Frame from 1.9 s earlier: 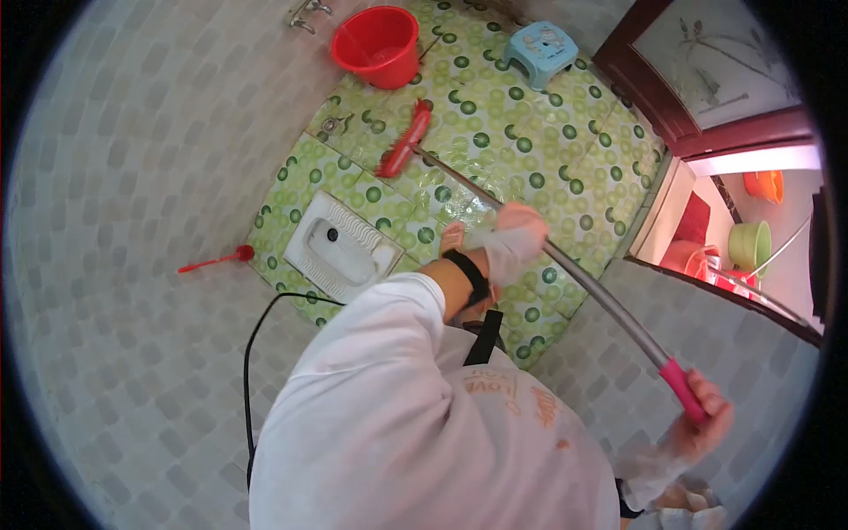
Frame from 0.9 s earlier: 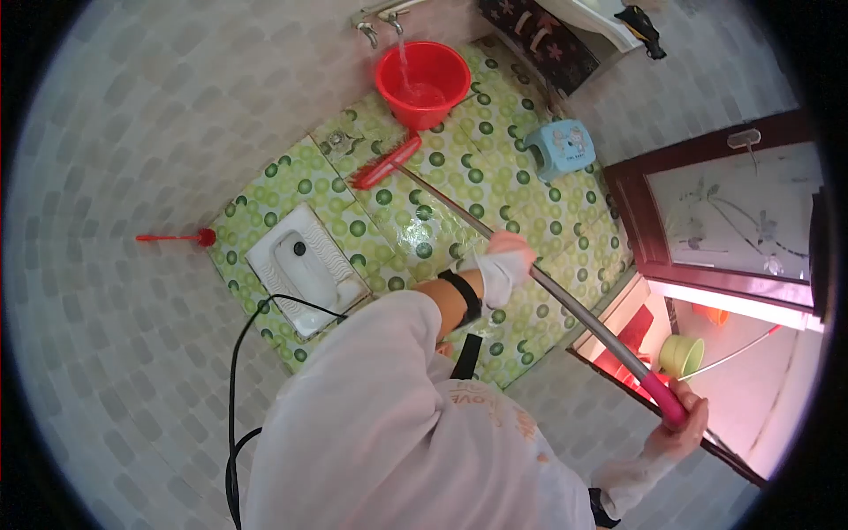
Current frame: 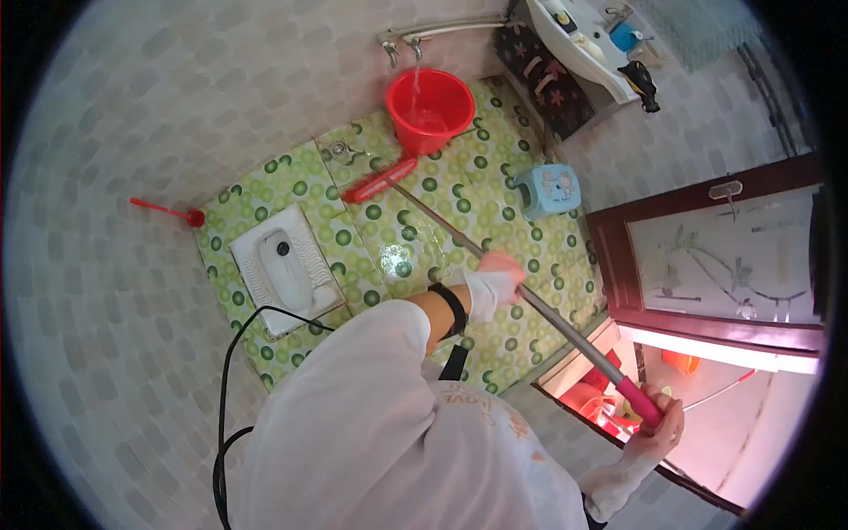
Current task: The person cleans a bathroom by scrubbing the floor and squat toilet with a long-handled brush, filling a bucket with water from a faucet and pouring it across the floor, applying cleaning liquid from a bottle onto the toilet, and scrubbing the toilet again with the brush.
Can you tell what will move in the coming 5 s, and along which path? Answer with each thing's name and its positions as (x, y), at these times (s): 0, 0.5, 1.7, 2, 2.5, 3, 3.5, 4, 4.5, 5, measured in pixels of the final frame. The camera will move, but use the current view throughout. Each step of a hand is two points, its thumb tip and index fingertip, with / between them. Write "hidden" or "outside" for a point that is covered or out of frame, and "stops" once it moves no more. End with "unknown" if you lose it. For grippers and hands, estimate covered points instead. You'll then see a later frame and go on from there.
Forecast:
long-handled red scrub brush: (474, 248) (485, 274) (455, 254) (484, 271) (468, 257) (353, 248) (303, 252) (316, 224) (420, 187) (495, 93)
left hand: (511, 290)/(510, 281) (512, 310)/(510, 303) (481, 287)/(481, 282) (523, 318)/(523, 310) (530, 316)/(524, 309) (415, 277)/(414, 274) (371, 269)/(374, 265) (393, 239)/(391, 238) (470, 217)/(462, 214) (504, 104)/(494, 108)
right hand: (677, 399)/(657, 390) (657, 423)/(639, 421) (622, 391)/(607, 393) (688, 429)/(665, 429) (738, 448)/(743, 425) (700, 341)/(671, 344) (661, 261)/(644, 273) (639, 224)/(626, 249) (700, 177)/(688, 201) (668, 97)/(660, 99)

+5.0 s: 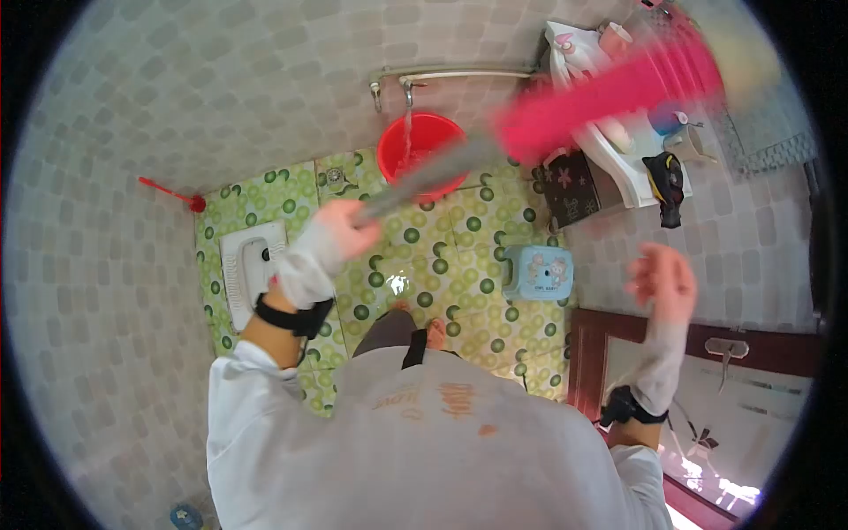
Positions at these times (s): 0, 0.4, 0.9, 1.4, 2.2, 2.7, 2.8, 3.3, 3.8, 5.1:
long-handled red scrub brush: (374, 208) (202, 197) (267, 255) (319, 301) (349, 363) (350, 358) (350, 358) (351, 355) (359, 363) (375, 478)
red plastic water bucket: (421, 151) (421, 151) (421, 151) (421, 151) (433, 153) (470, 173) (475, 174) (476, 173) (476, 173) (365, 276)
left hand: (375, 226)/(369, 226) (240, 179)/(231, 198) (224, 268)/(229, 273) (287, 317)/(301, 339) (321, 391)/(333, 402) (319, 382)/(328, 392) (312, 383)/(327, 390) (323, 376)/(328, 387) (340, 387)/(354, 400) outside
right hand: (662, 249)/(649, 246) (542, 228)/(542, 237) (459, 140)/(462, 144) (397, 96)/(407, 102) (462, 167)/(459, 161) (474, 155)/(473, 144) (481, 152)/(480, 142) (481, 149)/(475, 141) (490, 174)/(487, 165) (405, 288)/(401, 281)

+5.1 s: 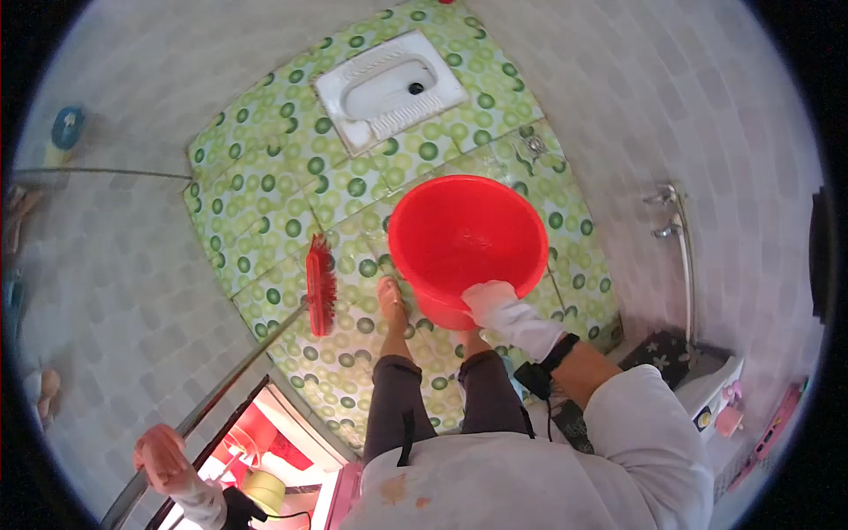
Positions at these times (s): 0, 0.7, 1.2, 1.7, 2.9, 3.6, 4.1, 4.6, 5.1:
long-handled red scrub brush: (213, 397) hidden hidden hidden (281, 381) (346, 353) (340, 352) (587, 282) (663, 173)
red plastic water bucket: (466, 249) hidden hidden hidden (587, 234) (592, 229) stops

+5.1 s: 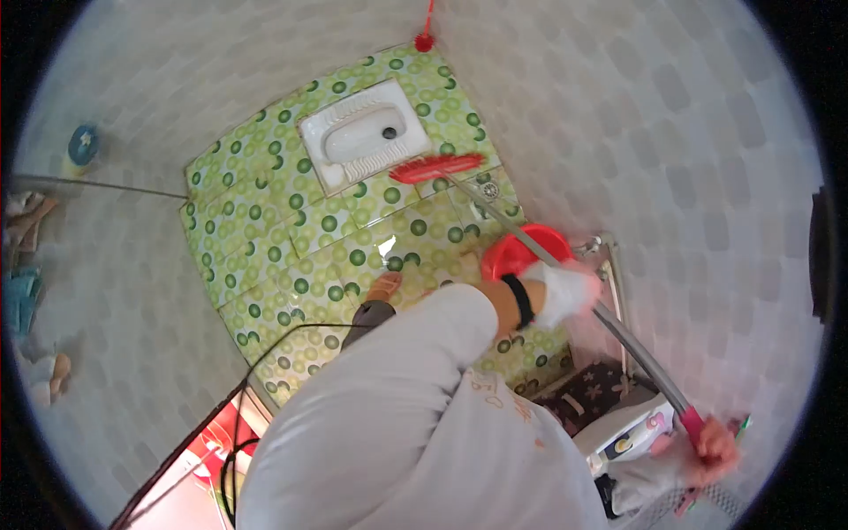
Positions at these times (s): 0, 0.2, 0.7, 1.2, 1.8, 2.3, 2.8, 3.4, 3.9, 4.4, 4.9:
long-handled red scrub brush: (533, 246) (521, 232) (527, 228) (512, 194) (421, 162) (369, 142) (392, 130) (371, 94) (361, 80) (384, 102) (346, 181)
left hand: (559, 302)/(561, 300) (550, 287)/(549, 284) (556, 277)/(556, 274) (547, 245)/(548, 241) (474, 217)/(472, 211) (440, 188)/(436, 182) (417, 146)/(412, 142) (401, 113)/(396, 114) (400, 97)/(396, 97) (445, 106)/(444, 103) (441, 218)/(440, 216)
right hand: (729, 456)/(715, 454) (710, 442)/(694, 441) (708, 448)/(693, 445) (725, 423)/(705, 420) (717, 409)/(688, 401) (623, 253)/(593, 289) (500, 91)/(482, 107) outside/(446, 25) outside unknown

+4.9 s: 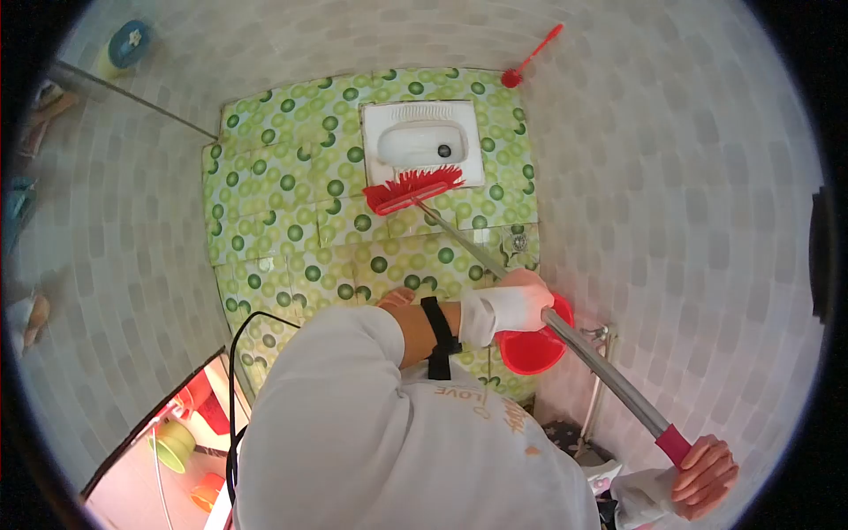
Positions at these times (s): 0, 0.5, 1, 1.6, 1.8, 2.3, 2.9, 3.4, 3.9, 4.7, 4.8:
long-handled red scrub brush: (498, 270) (502, 305) (480, 367) (380, 413) (362, 373) (505, 284) (555, 420) (572, 378) (544, 506) (513, 473) (510, 477)
left hand: (544, 317)/(542, 313) (518, 327)/(517, 322) (482, 355)/(488, 349) (405, 380)/(406, 376) (353, 326)/(352, 322) (483, 259)/(483, 255) (511, 399)/(518, 394) (548, 389)/(542, 385) (526, 505)/(521, 506) (508, 496)/(522, 482) (509, 502)/(520, 488)
right hand: (723, 484)/(704, 490) (641, 516)/(624, 516) outside outside (491, 465)/(487, 475) (600, 426)/(593, 434) outside (418, 510)/(414, 508) (323, 492)/(321, 487) (221, 431)/(220, 421) (217, 427)/(218, 417)

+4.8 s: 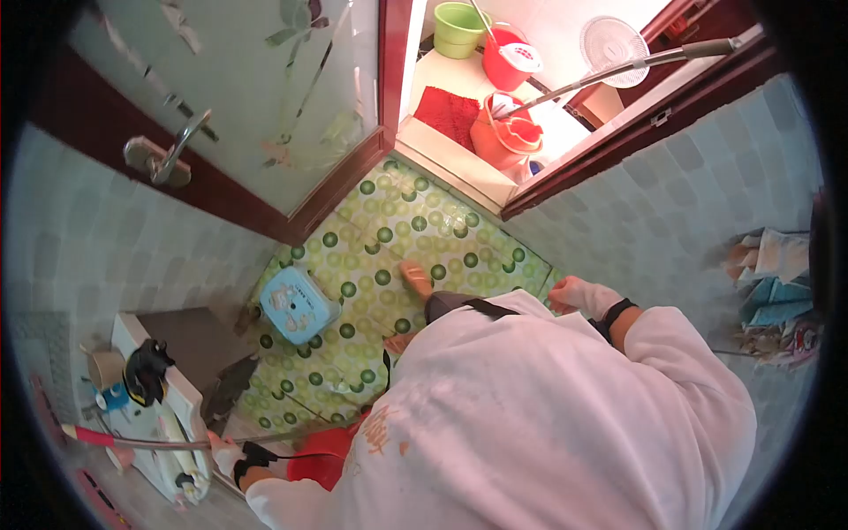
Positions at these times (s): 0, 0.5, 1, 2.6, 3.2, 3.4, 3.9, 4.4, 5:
long-handled red scrub brush: (238, 443) (197, 433) (174, 323) (285, 233) (206, 239) (136, 301) (194, 312) (191, 274) hidden
left hand: (204, 427)/(208, 433) (204, 427)/(206, 431) (183, 339)/(187, 344) (288, 327)/(266, 329) (210, 324)/(213, 338) (159, 348)/(166, 362) (181, 347)/(172, 347) (329, 211)/(329, 218) (484, 30)/(478, 27)
right hand: (549, 291)/(550, 296) (525, 210)/(526, 217) (513, 184)/(513, 192) (515, 141)/(514, 148) (466, 121)/(466, 127) (472, 124)/(472, 129) (527, 158)/(527, 163) (539, 138)/(538, 143) (556, 102)/(555, 107)

